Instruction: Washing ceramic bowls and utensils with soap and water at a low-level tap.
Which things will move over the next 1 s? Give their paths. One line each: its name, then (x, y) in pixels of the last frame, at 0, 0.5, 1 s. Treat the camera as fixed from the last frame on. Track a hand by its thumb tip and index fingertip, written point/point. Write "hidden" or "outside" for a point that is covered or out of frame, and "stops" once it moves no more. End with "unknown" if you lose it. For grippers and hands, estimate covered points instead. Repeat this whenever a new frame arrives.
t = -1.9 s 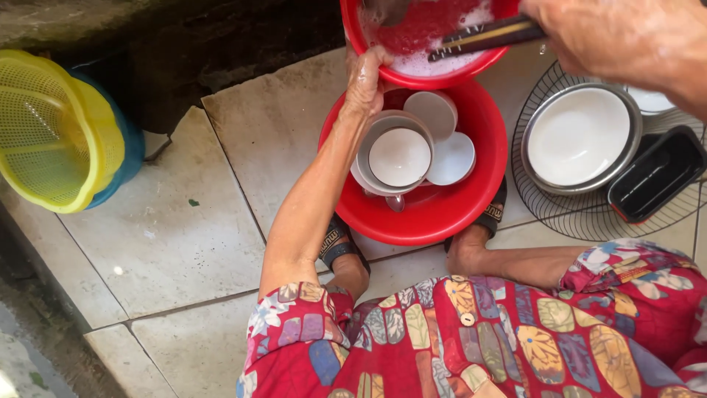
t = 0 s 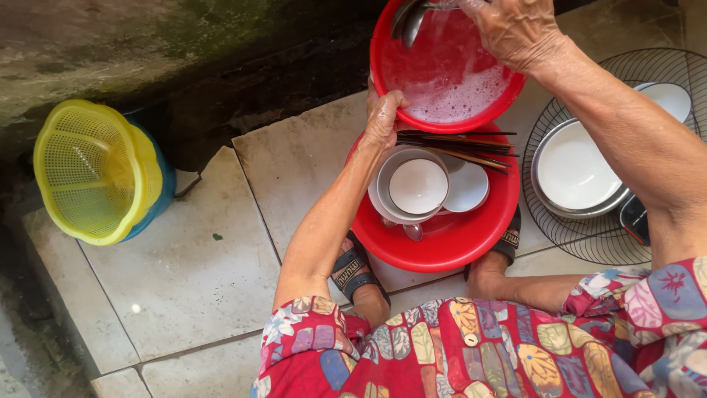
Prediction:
metal ladle and spoons: hidden (336, 30) (284, 56)
left hand: (400, 105)/(387, 62) (392, 103)/(380, 64) (387, 102)/(377, 72)

